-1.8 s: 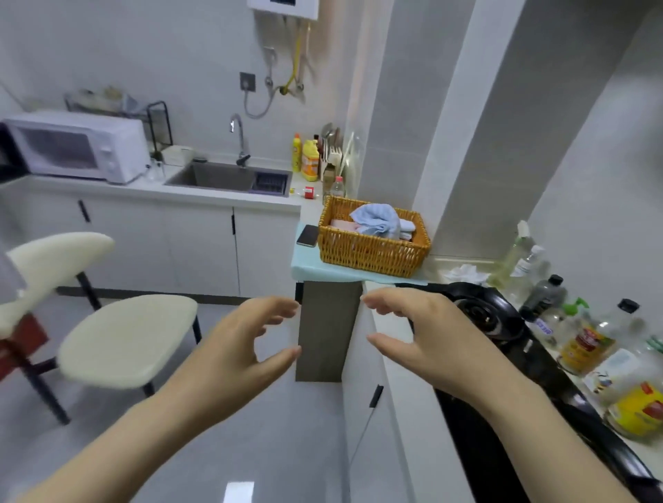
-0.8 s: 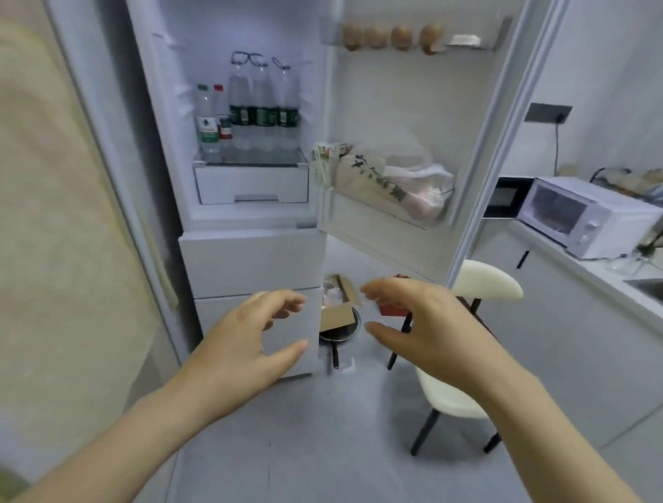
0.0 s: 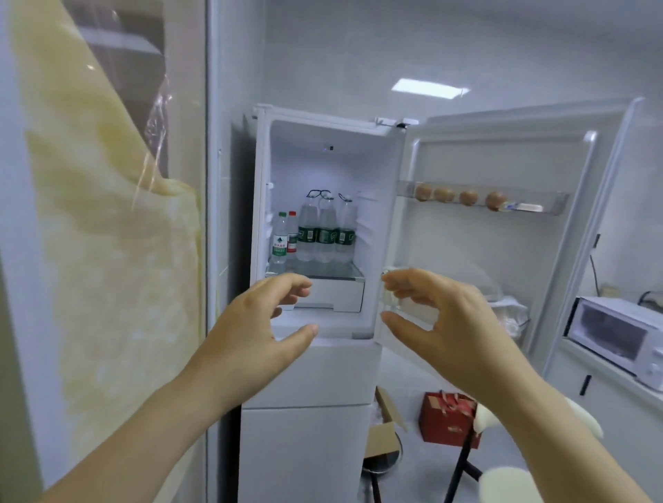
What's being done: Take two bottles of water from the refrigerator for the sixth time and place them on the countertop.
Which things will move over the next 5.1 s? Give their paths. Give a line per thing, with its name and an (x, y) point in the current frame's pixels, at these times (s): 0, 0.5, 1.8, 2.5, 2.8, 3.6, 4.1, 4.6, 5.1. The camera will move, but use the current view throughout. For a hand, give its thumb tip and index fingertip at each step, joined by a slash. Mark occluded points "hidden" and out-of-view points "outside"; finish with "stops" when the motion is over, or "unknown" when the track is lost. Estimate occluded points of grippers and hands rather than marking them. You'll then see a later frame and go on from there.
left hand: (317, 324)/(318, 284) (350, 268)/(350, 240) (314, 228)/(314, 213) (309, 222)/(307, 210) (300, 218)/(296, 207) (290, 219)/(284, 208) (288, 223)/(284, 212) stops
right hand: (381, 316)/(380, 278) (391, 261)/(389, 239) (335, 223)/(335, 211) (323, 216)/(324, 208) (316, 218)/(317, 210) (309, 217)/(310, 209) (296, 213)/(294, 206) (291, 217)/(289, 211) (294, 224)/(294, 217)

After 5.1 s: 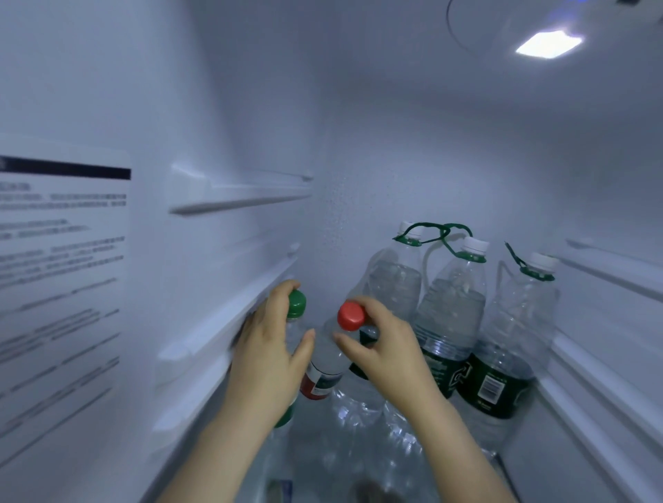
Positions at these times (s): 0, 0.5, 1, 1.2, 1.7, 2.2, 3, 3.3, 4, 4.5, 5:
small green-capped water bottle: (284, 373) (284, 373) (284, 373) (295, 373) (293, 377) (293, 406) outside hidden hidden hidden hidden
small red-capped water bottle: (331, 357) (345, 373) (380, 420) (386, 429) (386, 421) (388, 417) hidden hidden hidden hidden hidden
left hand: (313, 332)/(300, 281) (314, 340)/(300, 322) (324, 343)/(306, 324) (325, 354)/(301, 322) (313, 407)/(290, 380) (310, 442)/(292, 404) outside unknown
right hand: (334, 334)/(340, 305) (348, 355)/(355, 351) (370, 335)/(374, 339) (374, 359)/(382, 356) (355, 410)/(382, 379) (345, 443)/(376, 406) unknown

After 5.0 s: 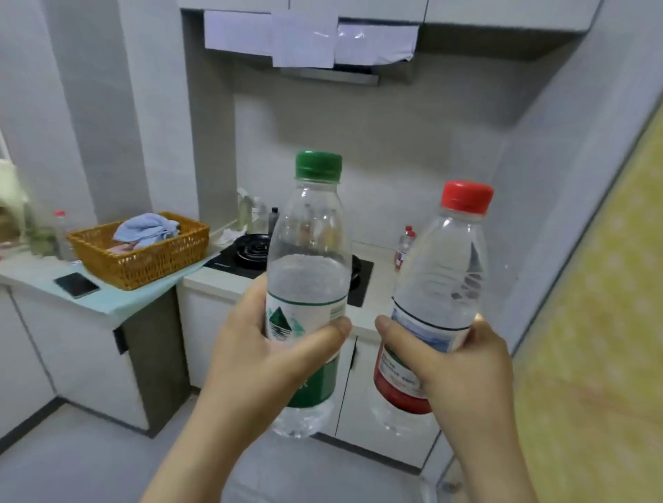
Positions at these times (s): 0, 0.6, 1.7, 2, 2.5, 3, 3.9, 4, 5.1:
small green-capped water bottle: (309, 299) (432, 272) (406, 196) (417, 191) (422, 198) (408, 199) (402, 245) (402, 248) (398, 255)
small red-capped water bottle: (431, 311) (553, 296) (461, 208) (466, 203) (466, 211) (444, 215) (428, 260) stops
left hand: (346, 333)/(328, 290) (470, 302)/(455, 264) (420, 205)/(414, 190) (430, 198)/(425, 186) (434, 205)/(428, 196) (415, 206)/(411, 196) (406, 251)/(402, 245) (407, 252)/(402, 248) (404, 259)/(399, 254)
right hand: (380, 327)/(413, 306) (503, 302)/(536, 294) (433, 208)/(453, 202) (443, 203)/(460, 198) (446, 212)/(462, 206) (426, 213)/(442, 210) (418, 260)/(429, 254) (417, 263)/(427, 256) (413, 262)/(425, 257)

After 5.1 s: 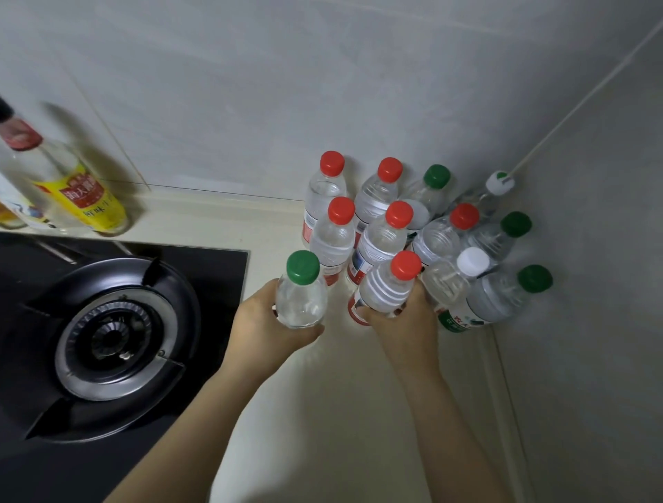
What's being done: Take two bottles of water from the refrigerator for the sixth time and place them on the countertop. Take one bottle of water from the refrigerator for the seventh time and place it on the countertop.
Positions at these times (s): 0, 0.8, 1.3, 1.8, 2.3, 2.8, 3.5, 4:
small green-capped water bottle: (301, 300) (335, 288) (334, 295) (334, 295) (334, 295) hidden hidden hidden
left hand: (323, 326)/(304, 298) (357, 311)/(330, 288) (326, 334)/(303, 292) (240, 377)/(229, 307) unknown
right hand: (354, 308)/(391, 272) (383, 352)/(398, 324) (390, 361)/(398, 331) (364, 394)/(361, 347) unknown

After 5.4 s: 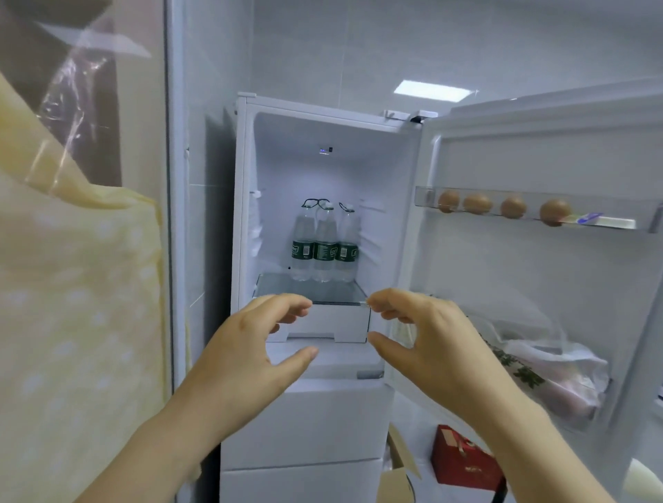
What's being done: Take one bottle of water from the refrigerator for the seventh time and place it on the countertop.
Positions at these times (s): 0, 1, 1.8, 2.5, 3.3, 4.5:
left hand: (317, 348)/(320, 305) (296, 262)/(297, 245) (297, 244)/(295, 231) (299, 247)/(292, 236) (311, 251)/(297, 240) (320, 268)/(307, 255)
right hand: (367, 332)/(364, 297) (323, 259)/(323, 246) (313, 228)/(315, 219) (306, 221)/(313, 209) (297, 210)/(303, 210) (306, 214)/(310, 216)

